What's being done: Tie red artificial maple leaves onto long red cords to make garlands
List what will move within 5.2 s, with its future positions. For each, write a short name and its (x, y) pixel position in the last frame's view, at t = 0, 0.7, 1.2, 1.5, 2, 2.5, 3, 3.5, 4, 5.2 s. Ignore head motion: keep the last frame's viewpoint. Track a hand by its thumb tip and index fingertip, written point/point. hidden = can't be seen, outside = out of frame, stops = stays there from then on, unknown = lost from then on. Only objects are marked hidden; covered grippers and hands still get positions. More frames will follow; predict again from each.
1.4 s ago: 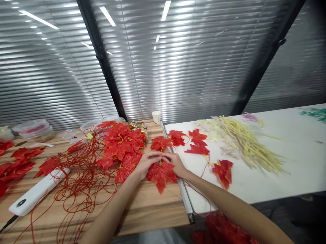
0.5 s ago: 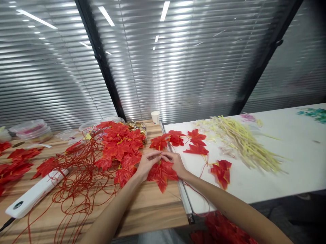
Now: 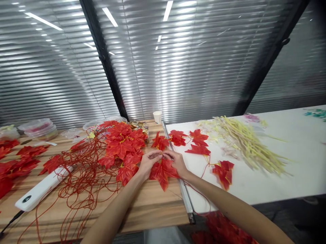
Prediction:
left hand: (163, 157)/(161, 152) (163, 157)/(164, 153) (162, 155)/(160, 154) (162, 155)/(160, 155) (161, 155)/(162, 158) (162, 158)/(162, 162) (161, 158)/(162, 161) (161, 158)/(161, 161) (163, 156)/(164, 157) (162, 155)/(163, 158)
right hand: (166, 157)/(162, 156) (166, 156)/(165, 156) (166, 156)/(167, 157) (166, 155)/(168, 156) (165, 156)/(166, 157) (163, 155)/(162, 156) (162, 153)/(165, 159) (162, 156)/(162, 159) (163, 154)/(164, 160) (162, 155)/(163, 162)

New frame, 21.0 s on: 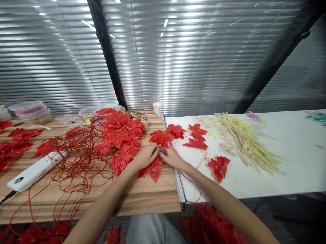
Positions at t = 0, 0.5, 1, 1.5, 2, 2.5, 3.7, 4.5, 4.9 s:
right hand: (159, 152)/(160, 158) (160, 153)/(160, 158) (160, 153)/(160, 158) (160, 153)/(161, 159) (160, 153)/(161, 159) (160, 153)/(161, 159) (160, 150)/(158, 151) (158, 148)/(160, 151) (158, 149)/(157, 147)

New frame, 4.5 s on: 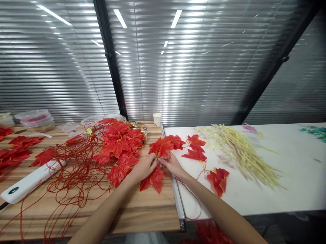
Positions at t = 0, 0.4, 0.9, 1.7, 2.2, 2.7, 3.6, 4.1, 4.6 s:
red maple leaf garland on red cord: (155, 177) (155, 177) (157, 176) (158, 175) (160, 173) (160, 175) (155, 167) (155, 170) (162, 161)
right hand: (158, 158)/(159, 161) (157, 160)/(156, 158) (157, 160)/(154, 159) (158, 159)/(157, 162) (160, 157)/(159, 159) (159, 158)/(157, 159) (162, 154)/(160, 158) (162, 154)/(160, 158) (167, 148)/(165, 150)

